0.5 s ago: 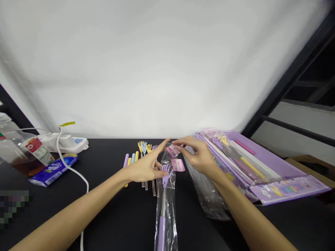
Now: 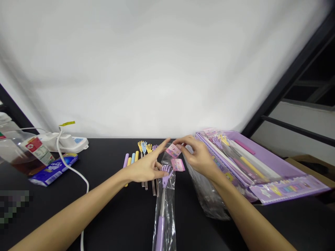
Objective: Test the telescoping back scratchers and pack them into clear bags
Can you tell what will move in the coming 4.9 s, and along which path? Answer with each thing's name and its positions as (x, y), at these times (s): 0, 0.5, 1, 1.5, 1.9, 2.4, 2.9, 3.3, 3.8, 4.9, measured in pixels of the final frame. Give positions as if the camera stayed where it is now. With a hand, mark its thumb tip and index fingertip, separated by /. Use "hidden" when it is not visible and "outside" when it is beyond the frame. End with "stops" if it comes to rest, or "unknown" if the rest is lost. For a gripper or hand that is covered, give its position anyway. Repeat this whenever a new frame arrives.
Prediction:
purple back scratcher in clear bag: (164, 206) (164, 203) (165, 203) (168, 204) (169, 202) (205, 152) (235, 152) (241, 155) (230, 157) (230, 157)
pink label card: (173, 151) (169, 150) (170, 150) (169, 152) (168, 149) (171, 113) (215, 125) (213, 129) stops
purple claw telescoping back scratcher: (157, 176) (157, 176) (157, 176) (157, 176) (157, 176) (157, 176) (157, 176) (157, 176) (157, 176) (176, 147)
purple handle grip: (126, 160) (126, 160) (126, 160) (126, 160) (126, 160) (126, 160) (126, 160) (126, 160) (126, 160) (147, 149)
left hand: (169, 175)/(170, 137) (168, 171)/(165, 132) (168, 169)/(162, 131) (170, 168)/(162, 131) (170, 166)/(161, 130) (190, 125)/(173, 106) (223, 147)/(221, 140) (214, 147)/(215, 146) (132, 151)/(132, 148) (150, 153)/(147, 157)
right hand: (180, 145)/(173, 145) (174, 152)/(170, 149) (174, 149)/(173, 145) (174, 150)/(173, 146) (173, 149)/(178, 135) (203, 153)/(202, 146) (234, 149)/(231, 144) (230, 137)/(229, 139) (164, 151)/(164, 149) (184, 137)/(182, 142)

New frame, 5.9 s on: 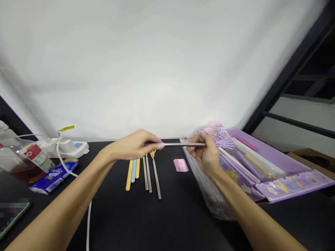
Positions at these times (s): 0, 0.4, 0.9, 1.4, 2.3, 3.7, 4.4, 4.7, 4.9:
purple claw telescoping back scratcher: (193, 144) (191, 144) (182, 144) (182, 145) (178, 148) (190, 130) (189, 128) (185, 128) (183, 130)
purple handle grip: (159, 145) (159, 146) (154, 142) (155, 145) (158, 150) (116, 133) hidden hidden hidden
left hand: (164, 148)/(160, 155) (166, 149)/(162, 155) (160, 144)/(150, 150) (163, 147)/(153, 155) (171, 152)/(170, 155) (131, 133)/(131, 134) (128, 129)/(127, 129) (158, 133)/(156, 136) (164, 134)/(163, 140)
right hand: (198, 131)/(195, 147) (190, 132)/(185, 145) (188, 141)/(193, 151) (183, 147)/(185, 152) (179, 150)/(178, 151) (252, 124)/(246, 127) (252, 121)/(248, 127) (208, 121)/(207, 126) (198, 126)/(197, 131)

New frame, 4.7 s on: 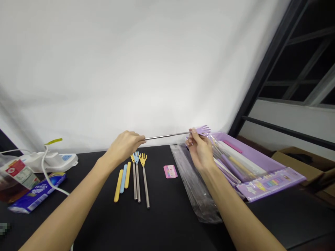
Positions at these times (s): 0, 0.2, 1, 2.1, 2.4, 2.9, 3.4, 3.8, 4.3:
purple claw telescoping back scratcher: (170, 135) (168, 138) (162, 146) (168, 133) (169, 134) (167, 137) (161, 146) (165, 134) (171, 135)
left hand: (146, 141)/(145, 144) (151, 142)/(151, 148) (161, 150)/(156, 158) (113, 140)/(114, 141) (114, 140)/(114, 142) (151, 142)/(151, 143) (161, 152)/(154, 162) (141, 140)/(142, 141) (108, 139)/(110, 138)
right hand: (189, 129)/(190, 133) (180, 134)/(181, 137) (164, 141)/(164, 145) (227, 122)/(225, 129) (230, 123)/(228, 128) (182, 130)/(185, 136) (165, 142)/(163, 144) (192, 126)/(191, 132) (235, 126)/(230, 130)

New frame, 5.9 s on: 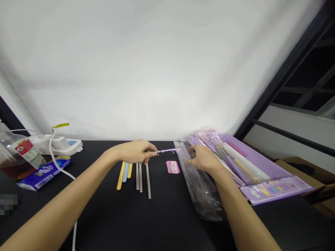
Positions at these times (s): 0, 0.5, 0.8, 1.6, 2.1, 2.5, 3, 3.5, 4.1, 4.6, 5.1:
purple claw telescoping back scratcher: (158, 151) (159, 153) (159, 144) (162, 136) (183, 131) (194, 146) (191, 134) (166, 139) (154, 137) (155, 137) (150, 137)
purple handle grip: (138, 162) (148, 165) (154, 166) (169, 147) (200, 135) (209, 133) (210, 131) (176, 143) (164, 149) (162, 153) (158, 152)
clear plastic bag: (198, 183) (198, 183) (195, 180) (167, 156) (157, 151) (157, 150) (163, 144) (159, 139) (146, 131) (157, 138) (151, 139)
left hand: (159, 155)/(156, 161) (160, 156)/(157, 162) (167, 140)/(164, 149) (160, 129)/(161, 131) (154, 137)/(151, 123) (154, 131)/(153, 129) (151, 129)/(149, 127) (156, 126)/(152, 126) (158, 130)/(155, 126) (164, 135)/(163, 133) (159, 135)/(158, 132)

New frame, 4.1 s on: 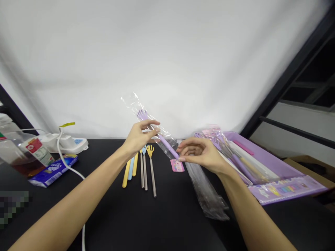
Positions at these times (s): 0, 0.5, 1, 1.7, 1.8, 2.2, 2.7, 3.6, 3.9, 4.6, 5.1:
purple claw telescoping back scratcher: (159, 135) (160, 135) (155, 135) (158, 147) (160, 155) (163, 179) (158, 192) (157, 192) (156, 193) (161, 198) (160, 198)
purple handle grip: (169, 147) (167, 151) (163, 150) (165, 164) (166, 172) (166, 200) (156, 220) (155, 221) (153, 221) (158, 224) (156, 224)
clear plastic bag: (153, 129) (162, 136) (157, 137) (159, 145) (162, 154) (168, 186) (162, 196) (160, 196) (159, 196) (164, 199) (162, 200)
pink label card: (177, 166) (177, 166) (177, 166) (177, 166) (177, 166) (177, 166) (178, 166) (178, 164) (179, 165) (179, 138) (179, 143)
left hand: (163, 128)/(160, 125) (169, 134)/(168, 131) (164, 133)/(163, 130) (155, 123)/(154, 117) (156, 129)/(153, 119) (164, 147)/(162, 117) (167, 159)/(170, 125) (167, 159)/(170, 128) (167, 159)/(170, 128) (173, 168)/(178, 129) (172, 169)/(175, 129)
right hand: (181, 161)/(180, 148) (171, 161)/(180, 147) (171, 169)/(172, 164) (171, 171)/(175, 167) (172, 182)/(175, 176) (177, 177)/(177, 174) (178, 176)/(171, 159) (178, 170)/(169, 158) (180, 164)/(178, 158) (189, 140)/(180, 134) (184, 142)/(181, 136)

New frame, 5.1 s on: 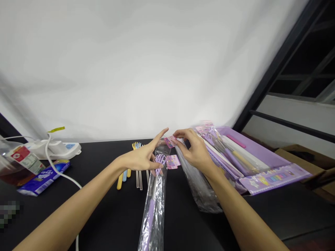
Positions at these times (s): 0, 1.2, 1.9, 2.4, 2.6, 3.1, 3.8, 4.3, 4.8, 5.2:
purple claw telescoping back scratcher: (153, 197) (156, 196) (155, 196) (156, 196) (158, 195) (194, 145) (227, 151) stops
purple handle grip: (150, 223) (154, 223) (151, 223) (152, 223) (155, 224) (213, 165) (237, 163) stops
clear plastic bag: (155, 199) (158, 198) (157, 198) (158, 198) (160, 198) (195, 146) (227, 149) stops
pink label card: (171, 142) (163, 142) (167, 145) (167, 144) (167, 144) (163, 112) (209, 122) stops
yellow claw telescoping back scratcher: (148, 174) (148, 174) (148, 174) (148, 174) (148, 174) (148, 174) (148, 174) (148, 174) (160, 168) (184, 140)
yellow handle grip: (120, 180) (120, 180) (120, 180) (120, 180) (120, 180) (120, 180) (120, 180) (120, 180) (115, 176) (136, 152)
left hand: (165, 167)/(167, 127) (165, 161)/(160, 122) (167, 164)/(163, 125) (169, 163)/(163, 124) (168, 163)/(162, 125) (182, 123)/(163, 104) (206, 142)/(207, 138) (131, 151)/(130, 151) (122, 167)/(128, 159) (144, 148)/(148, 146)
right hand: (176, 140)/(172, 134) (172, 141)/(178, 133) (171, 138)/(170, 140) (172, 142)/(169, 137) (171, 142)/(172, 138) (195, 149)/(198, 141) (229, 145)/(227, 146) (160, 147)/(160, 147) (158, 170)/(157, 158) (186, 123)/(181, 138)

